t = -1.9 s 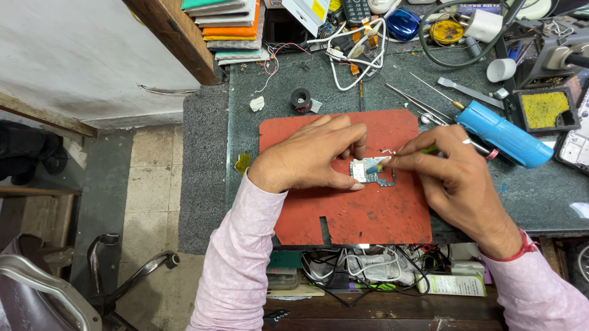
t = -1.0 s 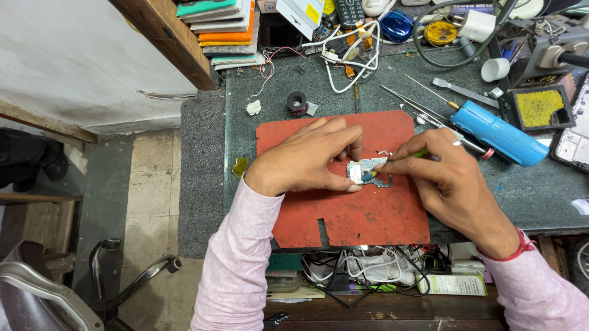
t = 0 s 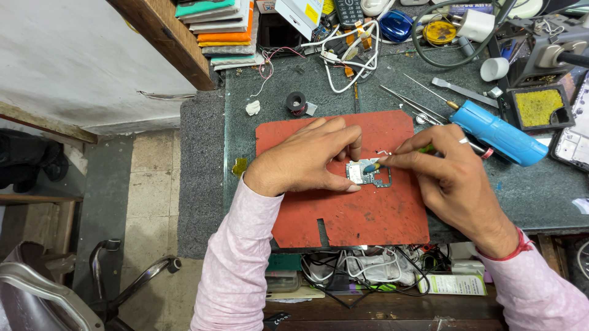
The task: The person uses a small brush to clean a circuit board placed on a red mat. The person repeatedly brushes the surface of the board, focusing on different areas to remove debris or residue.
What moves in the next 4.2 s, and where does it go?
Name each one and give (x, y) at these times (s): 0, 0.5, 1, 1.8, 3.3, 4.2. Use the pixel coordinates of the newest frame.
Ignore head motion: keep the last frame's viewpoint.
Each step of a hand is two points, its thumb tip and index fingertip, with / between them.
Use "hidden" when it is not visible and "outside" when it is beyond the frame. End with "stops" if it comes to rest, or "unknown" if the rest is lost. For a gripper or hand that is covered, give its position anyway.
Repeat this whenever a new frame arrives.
right hand: (420, 169)/(389, 161) (421, 167)/(391, 158) (412, 175)/(382, 169) (416, 172)/(385, 165) (412, 175)/(382, 168) (411, 175)/(382, 170)

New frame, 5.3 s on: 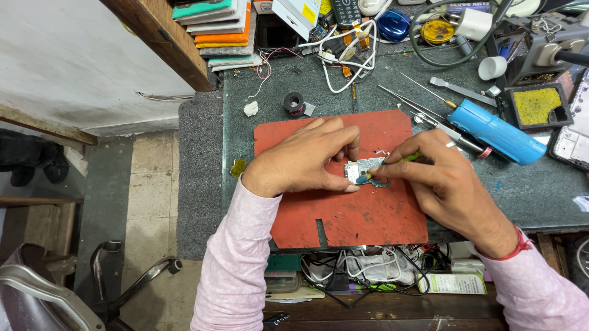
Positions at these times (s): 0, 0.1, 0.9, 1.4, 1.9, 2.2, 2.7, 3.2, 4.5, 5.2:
small green brush with blue bristles: (369, 176) (371, 172) (370, 175) (369, 177) (371, 178) (372, 177) (372, 174) (372, 171) (375, 165) (373, 171)

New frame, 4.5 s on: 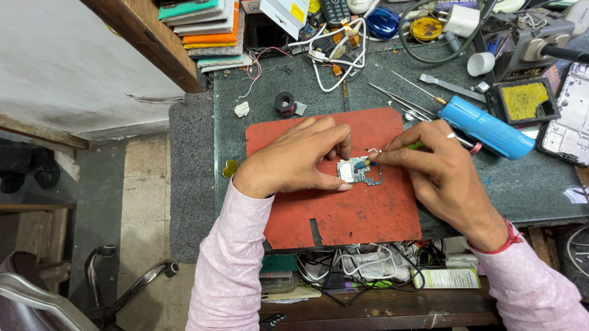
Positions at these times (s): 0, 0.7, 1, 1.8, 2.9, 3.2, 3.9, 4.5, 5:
small green brush with blue bristles: (367, 162) (365, 168) (367, 164) (333, 166) (381, 153) (380, 157) (379, 153) (377, 161) (379, 156)
left hand: (345, 192)/(340, 158) (345, 190)/(338, 157) (346, 189)/(339, 158) (312, 195)/(309, 161) (359, 184)/(351, 151) stops
right hand: (409, 165)/(378, 157) (409, 169)/(376, 161) (410, 165)/(377, 159) (373, 164)/(344, 162) (424, 159)/(393, 147) (425, 161)/(395, 153) (423, 157)/(392, 148) (415, 165)/(389, 160) (418, 160)/(392, 152)

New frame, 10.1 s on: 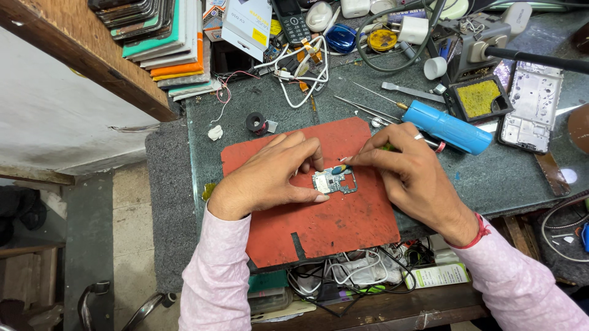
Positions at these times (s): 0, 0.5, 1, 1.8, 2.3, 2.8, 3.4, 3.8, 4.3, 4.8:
small green brush with blue bristles: (343, 167) (338, 181) (343, 168) (337, 183) (339, 179) (342, 170) (341, 171) (337, 181) (342, 171) (337, 183)
right hand: (384, 168)/(353, 161) (372, 177)/(348, 176) (384, 169)/(354, 162) (376, 179)/(349, 177) (379, 176)/(349, 174) (383, 170)/(353, 164) (382, 172)/(352, 165) (377, 177)/(348, 177) (381, 170)/(353, 165) (371, 178)/(346, 177)

